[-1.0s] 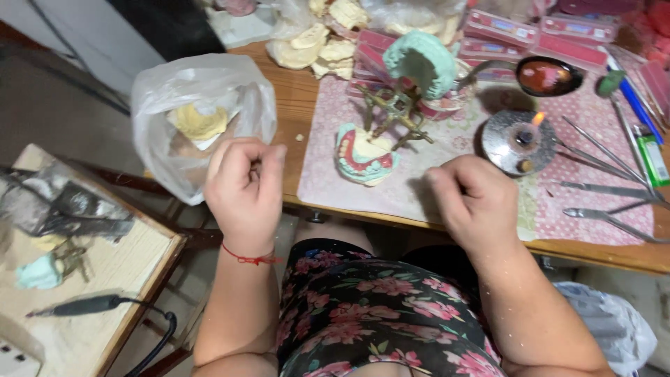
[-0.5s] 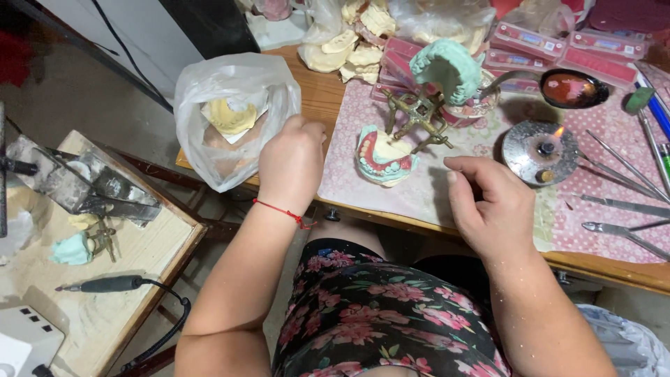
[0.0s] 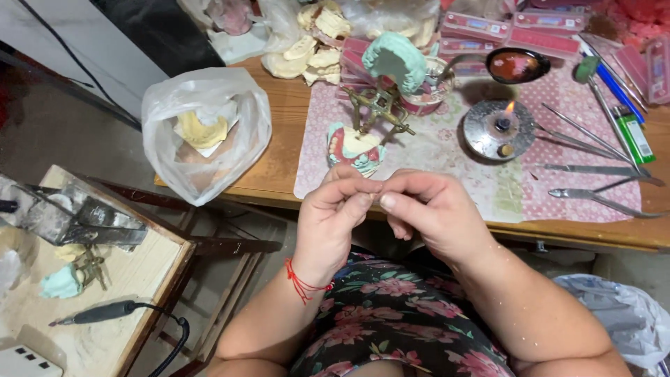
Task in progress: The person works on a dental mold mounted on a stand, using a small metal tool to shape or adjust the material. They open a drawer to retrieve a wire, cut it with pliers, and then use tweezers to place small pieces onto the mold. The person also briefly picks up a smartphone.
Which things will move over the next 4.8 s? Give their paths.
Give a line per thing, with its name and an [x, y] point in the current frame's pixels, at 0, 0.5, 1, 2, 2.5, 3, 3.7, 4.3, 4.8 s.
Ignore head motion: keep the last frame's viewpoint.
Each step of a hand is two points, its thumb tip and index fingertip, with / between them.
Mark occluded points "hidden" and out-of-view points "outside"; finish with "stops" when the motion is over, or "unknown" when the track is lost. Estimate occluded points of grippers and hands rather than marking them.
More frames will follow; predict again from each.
small ivory denture tooth: [376, 197] [389, 210] [387, 211] [378, 221] [386, 216] hidden hidden hidden hidden
left hand: [368, 193]/[378, 183] [377, 212]/[387, 200] [375, 211]/[385, 204] [379, 222]/[377, 212] [384, 219]/[386, 215] [354, 206]/[359, 210] [292, 164]/[292, 167] [170, 24]/outside [187, 6]/outside
right hand: [386, 200]/[376, 202] [392, 213]/[389, 215] [392, 217]/[384, 218] [384, 224]/[385, 232] [392, 220]/[387, 225] [425, 220]/[418, 220] [544, 55]/[573, 52] [499, 238]/[473, 219] [463, 218]/[453, 219]

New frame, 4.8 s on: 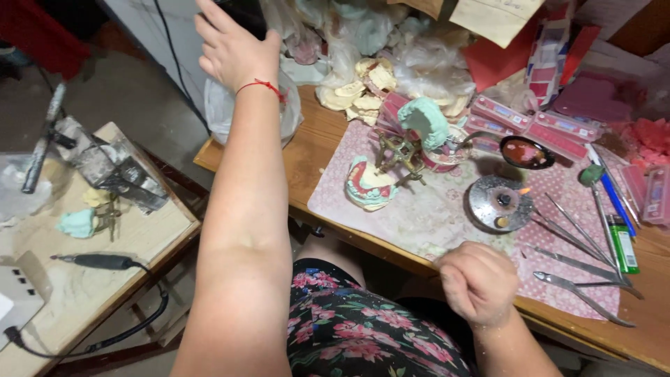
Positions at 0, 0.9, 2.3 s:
left hand: [272, 35]/[198, 2] [300, 159]/[303, 159] [442, 331]/[431, 247]
right hand: [446, 267]/[439, 268] [439, 245]/[437, 255] [549, 318]/[530, 274]

